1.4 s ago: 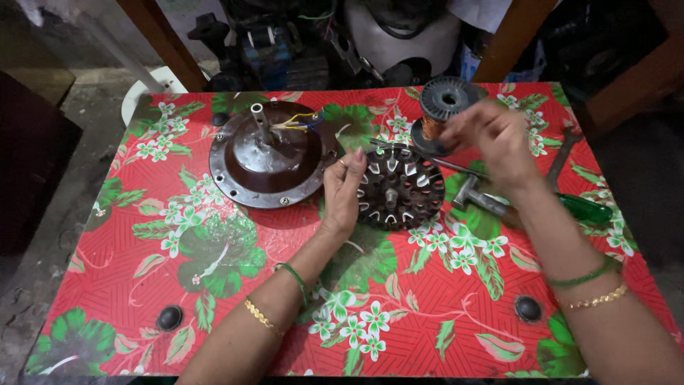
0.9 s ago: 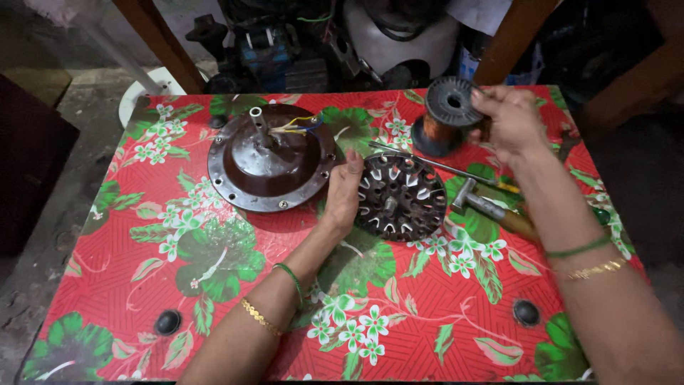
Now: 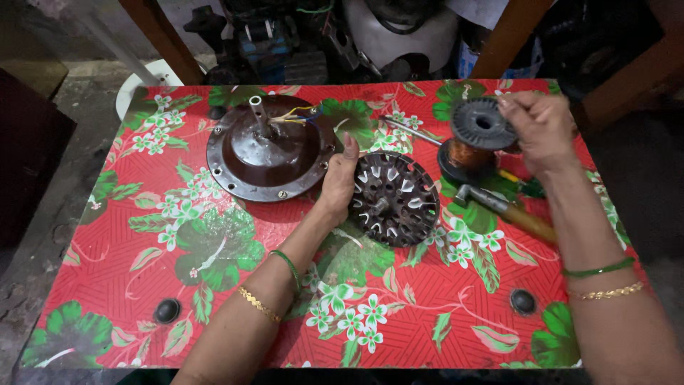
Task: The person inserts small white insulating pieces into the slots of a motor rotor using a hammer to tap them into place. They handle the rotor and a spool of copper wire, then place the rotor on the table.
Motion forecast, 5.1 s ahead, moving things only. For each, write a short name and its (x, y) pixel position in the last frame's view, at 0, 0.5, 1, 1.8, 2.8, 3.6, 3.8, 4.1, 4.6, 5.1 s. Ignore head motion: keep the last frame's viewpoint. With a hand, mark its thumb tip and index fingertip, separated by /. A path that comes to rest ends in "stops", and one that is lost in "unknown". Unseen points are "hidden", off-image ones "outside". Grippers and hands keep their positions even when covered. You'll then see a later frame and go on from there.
round slotted motor rotor with white inserts: (392, 199) (395, 200) (385, 186) (375, 176) (371, 173) (370, 173) (370, 173) (371, 172) (371, 173) (375, 181)
spool of copper wire: (476, 144) (474, 152) (472, 186) (455, 183) (443, 135) (443, 135) (447, 145) (451, 144) (437, 133) (438, 132)
long green-handled screwdriver: (498, 171) (493, 165) (493, 165) (493, 165) (493, 165) (493, 165) (493, 165) (493, 165) (493, 165) (488, 145)
left hand: (350, 139)/(376, 168) (375, 156)/(373, 139) (473, 251)/(440, 166) (453, 229)/(426, 158) (438, 208)/(417, 150) (434, 205)/(420, 154) (435, 206)/(421, 154) (432, 205)/(420, 153) (431, 205)/(421, 155) (406, 209)/(412, 164)
right hand: (502, 104)/(493, 106) (512, 110)/(495, 109) (485, 127)/(454, 124) (479, 184)/(431, 127) (473, 160)/(487, 106) (512, 124)/(512, 126) (488, 107)/(492, 120) (483, 117)/(483, 129) (479, 116)/(477, 126) (467, 128)/(468, 141)

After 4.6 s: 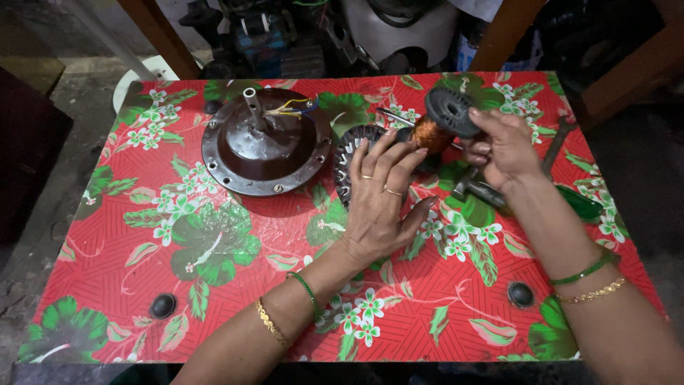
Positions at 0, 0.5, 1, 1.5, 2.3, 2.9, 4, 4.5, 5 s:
round slotted motor rotor with white inserts: (370, 169) (374, 177) (372, 178) (374, 179) (377, 185) (381, 188) (392, 192) (442, 211) (439, 203)
long green-handled screwdriver: (489, 160) (491, 141) (506, 148) stops
left hand: (431, 203)/(422, 151) (406, 206)/(413, 160) (408, 212)/(419, 165) (418, 210)/(400, 161) (392, 160)/(388, 156) (353, 137)/(349, 142) (381, 150)/(383, 151) (478, 226)/(450, 182) (410, 178)/(379, 132)
right hand: (480, 111)/(479, 121) (468, 123)/(469, 137) (501, 83)/(496, 90) (429, 153)/(423, 161) (413, 152)/(393, 117) (448, 147)/(453, 152) (458, 143)/(459, 146) (454, 138)/(455, 140) (457, 131)/(452, 132)

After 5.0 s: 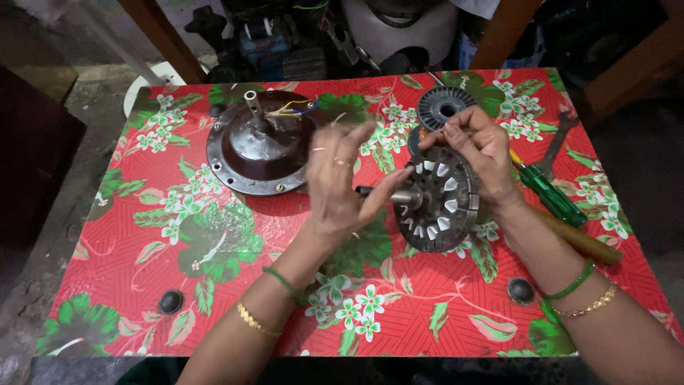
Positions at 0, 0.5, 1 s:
round slotted motor rotor with white inserts: (435, 199) (436, 216) (398, 192)
left hand: (404, 174)/(372, 130) (422, 196)/(413, 190) (391, 169)/(384, 167)
right hand: (451, 128)/(447, 130) (449, 134)/(448, 133) (437, 145)/(437, 148)

